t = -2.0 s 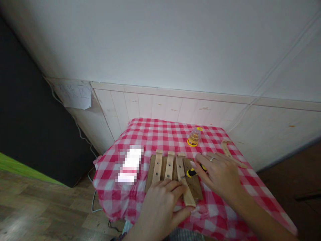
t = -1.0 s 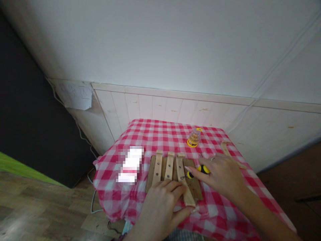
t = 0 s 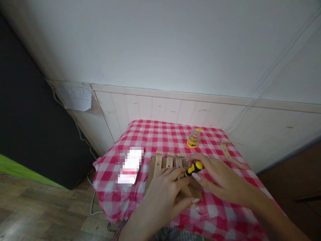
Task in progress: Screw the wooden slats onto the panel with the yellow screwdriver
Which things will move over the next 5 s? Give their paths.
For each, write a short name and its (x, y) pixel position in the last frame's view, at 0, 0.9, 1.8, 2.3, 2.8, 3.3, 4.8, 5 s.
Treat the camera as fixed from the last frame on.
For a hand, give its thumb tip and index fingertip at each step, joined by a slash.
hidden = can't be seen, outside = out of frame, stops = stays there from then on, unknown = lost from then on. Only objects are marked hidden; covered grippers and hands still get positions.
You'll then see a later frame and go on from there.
left hand: (196, 198)/(194, 183) (191, 208)/(190, 196) (185, 211)/(191, 195) (186, 211)/(190, 196) (187, 209)/(190, 196) (188, 182)/(184, 175) (195, 189)/(187, 174) (195, 177)/(188, 169)
right hand: (192, 171)/(186, 161) (194, 154)/(198, 162) (191, 162)/(193, 169) (193, 166)/(182, 157) (185, 167)/(194, 171) (183, 162)/(191, 169) (188, 162)/(205, 169) (187, 158)/(204, 168)

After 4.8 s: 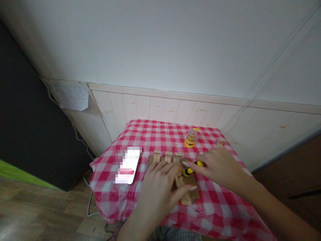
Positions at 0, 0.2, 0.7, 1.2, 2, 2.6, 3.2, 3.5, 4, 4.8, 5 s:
left hand: (193, 187)/(184, 173) (192, 175)/(186, 168) (187, 170)/(185, 169) (188, 172)/(186, 171) (191, 173)/(187, 168) (188, 173)/(185, 173) (190, 173)/(183, 170) (190, 174)/(183, 172) (182, 172)/(184, 167) (191, 172)/(187, 168) (191, 175)/(185, 171)
right hand: (185, 161)/(202, 168) (184, 157)/(201, 167) (192, 165)/(183, 162) (179, 164)/(193, 163) (184, 163)/(195, 160) (190, 172)/(186, 164) (185, 165)/(191, 162) (188, 168)/(184, 161) (190, 163)/(187, 166) (189, 172)/(186, 160) (195, 168)/(188, 162)

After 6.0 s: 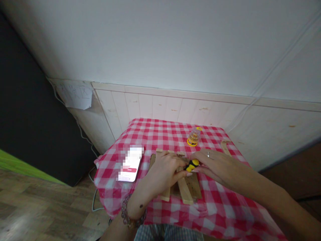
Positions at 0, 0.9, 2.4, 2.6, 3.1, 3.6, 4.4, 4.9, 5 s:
yellow and black screwdriver: (192, 165) (193, 166) (191, 166) (192, 166) (194, 169) (193, 170) (188, 171) (185, 165) (184, 165)
left hand: (191, 175)/(185, 171) (193, 177)/(186, 171) (190, 171)/(185, 172) (192, 177)/(185, 172) (189, 176)/(185, 172) (183, 172)/(184, 168) (162, 197)/(164, 189) (164, 197)/(161, 189) (165, 198)/(160, 190)
right hand: (192, 161)/(193, 164) (191, 165)/(195, 165) (190, 168)/(188, 165) (190, 167)/(194, 166) (186, 171)/(191, 164) (186, 163)/(193, 163) (185, 164)/(184, 165) (176, 151)/(187, 159) (175, 150)/(188, 160)

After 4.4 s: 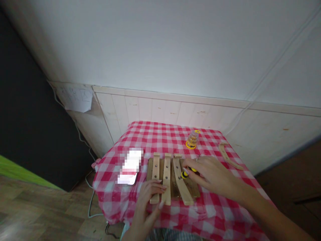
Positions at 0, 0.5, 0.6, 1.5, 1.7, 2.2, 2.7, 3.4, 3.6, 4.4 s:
yellow and black screwdriver: (187, 173) (184, 168) (183, 167) (189, 170) (189, 170) (242, 154) (251, 171) (250, 175) (252, 183) (210, 211)
curved wooden slat: (228, 159) (228, 159) (228, 159) (228, 159) (228, 159) (228, 159) (233, 161) (231, 160) (227, 161) (191, 181)
left hand: (161, 200)/(164, 191) (163, 200)/(161, 192) (165, 201)/(159, 193) (163, 203)/(159, 191) (162, 202)/(160, 191) (158, 198)/(159, 190) (156, 197)/(158, 187) (153, 199)/(152, 184) (151, 201)/(146, 190) unknown
right hand: (184, 166)/(183, 168) (176, 153)/(186, 161) (175, 153)/(186, 162) (182, 161)/(181, 165) (183, 160)/(184, 169) (251, 144)/(241, 150) (238, 165)/(232, 162) (246, 172)/(235, 165) (246, 177)/(232, 167) (209, 197)/(190, 189)

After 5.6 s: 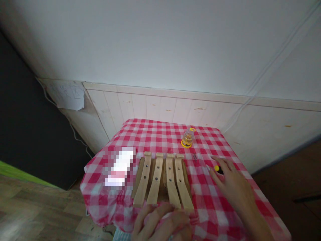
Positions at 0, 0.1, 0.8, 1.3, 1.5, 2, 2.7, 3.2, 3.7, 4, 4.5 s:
yellow and black screwdriver: (219, 170) (214, 166) (209, 168) (209, 167) (208, 167) (209, 168) hidden hidden (217, 169) stops
right hand: (212, 167)/(210, 159) (210, 164)/(209, 158) (208, 169)/(205, 162) (208, 169)/(205, 162) (208, 169)/(206, 162) (208, 168)/(206, 162) (194, 154)/(196, 157) (194, 154)/(195, 160) (185, 179)/(186, 184) (186, 176)/(185, 181) (181, 181)/(184, 190)

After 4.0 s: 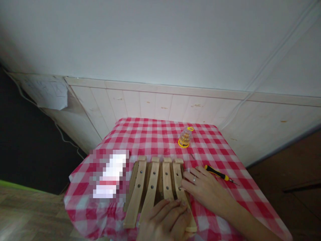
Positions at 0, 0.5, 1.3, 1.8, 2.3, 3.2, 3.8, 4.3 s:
yellow and black screwdriver: (219, 174) (219, 174) (219, 174) (219, 174) (219, 174) (210, 170) (214, 166) (190, 183)
left hand: (193, 228)/(192, 213) (191, 226)/(191, 211) (193, 225)/(193, 212) (197, 231)/(195, 214) (193, 227)/(194, 213) (192, 225)/(194, 215) (188, 222)/(193, 216) (187, 220)/(192, 217)
right hand: (183, 180)/(183, 186) (179, 186)/(182, 196) (183, 184)/(183, 194) (182, 184)/(184, 195) (182, 186)/(181, 196) (206, 165)/(203, 161) (219, 160)/(215, 153) (199, 174)/(193, 168)

